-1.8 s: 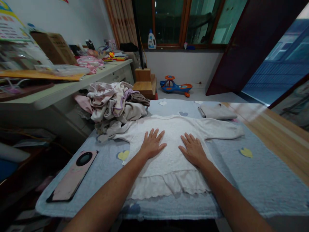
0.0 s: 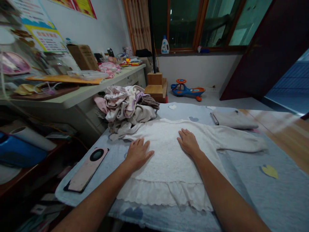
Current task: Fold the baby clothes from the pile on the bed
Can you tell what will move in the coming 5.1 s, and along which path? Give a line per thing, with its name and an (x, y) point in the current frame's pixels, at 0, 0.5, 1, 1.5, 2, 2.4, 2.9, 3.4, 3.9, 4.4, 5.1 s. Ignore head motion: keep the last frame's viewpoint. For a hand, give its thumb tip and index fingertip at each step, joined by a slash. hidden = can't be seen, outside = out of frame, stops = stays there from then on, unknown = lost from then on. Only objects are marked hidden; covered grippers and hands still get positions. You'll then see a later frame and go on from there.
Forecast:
left hand: (152, 150)/(149, 143) (169, 130)/(167, 125) (173, 130)/(171, 123) (164, 126)/(160, 119) (162, 133)/(158, 126) (163, 129)/(157, 124) (163, 130)/(160, 124) stops
right hand: (178, 138)/(179, 131) (179, 138)/(179, 131) (178, 138)/(179, 131) (178, 138)/(179, 131) (178, 138)/(179, 132) (181, 136)/(186, 129) (179, 129)/(182, 123) (189, 127)/(196, 122) (182, 127)/(186, 121) (190, 129)/(194, 126) (189, 130)/(195, 123)

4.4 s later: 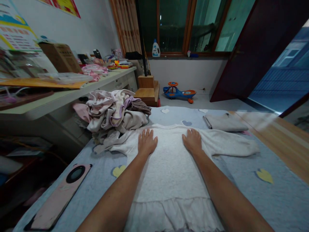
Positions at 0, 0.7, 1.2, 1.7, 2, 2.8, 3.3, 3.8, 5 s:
white ruffled baby top: (169, 164) (169, 164) (169, 164) (169, 164) (169, 164) (166, 168) (165, 169) (166, 170) (167, 166)
left hand: (156, 138)/(152, 131) (156, 138)/(152, 131) (156, 138)/(152, 131) (156, 138)/(152, 131) (155, 138)/(152, 132) (110, 144)/(103, 140) (104, 141)/(101, 139) (100, 142)/(88, 138) (122, 144)/(118, 141)
right hand: (184, 135)/(188, 131) (183, 135)/(188, 128) (187, 140)/(190, 134) (188, 141)/(192, 135) stops

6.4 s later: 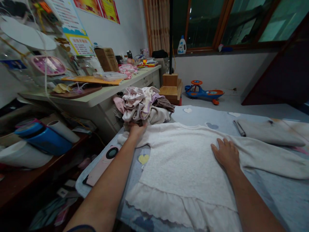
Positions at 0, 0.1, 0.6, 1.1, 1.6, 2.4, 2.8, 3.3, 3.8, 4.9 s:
white ruffled baby top: (186, 164) (187, 164) (185, 162) (185, 158) stops
left hand: (148, 128)/(139, 122) (147, 132)/(136, 125) (149, 145)/(147, 137) stops
right hand: (213, 145)/(219, 140) (214, 145)/(219, 141) (150, 131)/(144, 127) (148, 126)/(145, 119) (139, 118)/(133, 105) (130, 106)/(127, 101) (136, 112)/(132, 102) (132, 133)/(129, 132) (129, 130)/(127, 124) (162, 139)/(159, 129)

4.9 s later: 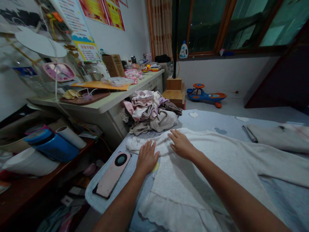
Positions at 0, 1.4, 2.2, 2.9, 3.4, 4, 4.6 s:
left hand: (158, 152)/(155, 143) (173, 147)/(171, 138) (166, 137)/(167, 132) (156, 152)/(163, 147) (157, 150)/(160, 148) (157, 150)/(163, 148) (162, 152)/(162, 149)

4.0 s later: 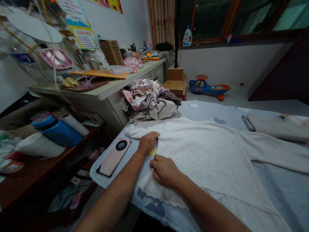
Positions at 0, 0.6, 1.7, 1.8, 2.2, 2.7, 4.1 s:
left hand: (156, 138)/(161, 135) (160, 139)/(160, 137) (180, 148)/(178, 136) (181, 149)/(179, 137) (186, 135)/(187, 130) (188, 130)/(183, 123) (192, 132)/(187, 123)
right hand: (155, 170)/(152, 169) (160, 164)/(154, 162) (197, 147)/(196, 138) (201, 143)/(202, 135) (203, 141)/(205, 134) (204, 141)/(205, 134) (204, 133)/(204, 126)

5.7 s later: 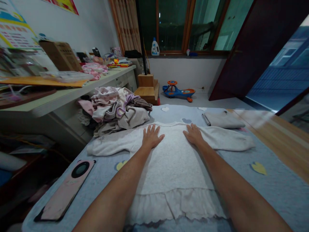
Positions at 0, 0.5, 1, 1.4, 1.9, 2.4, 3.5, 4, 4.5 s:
right hand: (184, 132)/(188, 126) (179, 140)/(182, 132) (186, 146)/(187, 138) (186, 146)/(187, 138) (174, 165)/(173, 152) (193, 166)/(194, 154) (182, 179)/(179, 164) (188, 200)/(188, 197) (193, 191)/(190, 193)

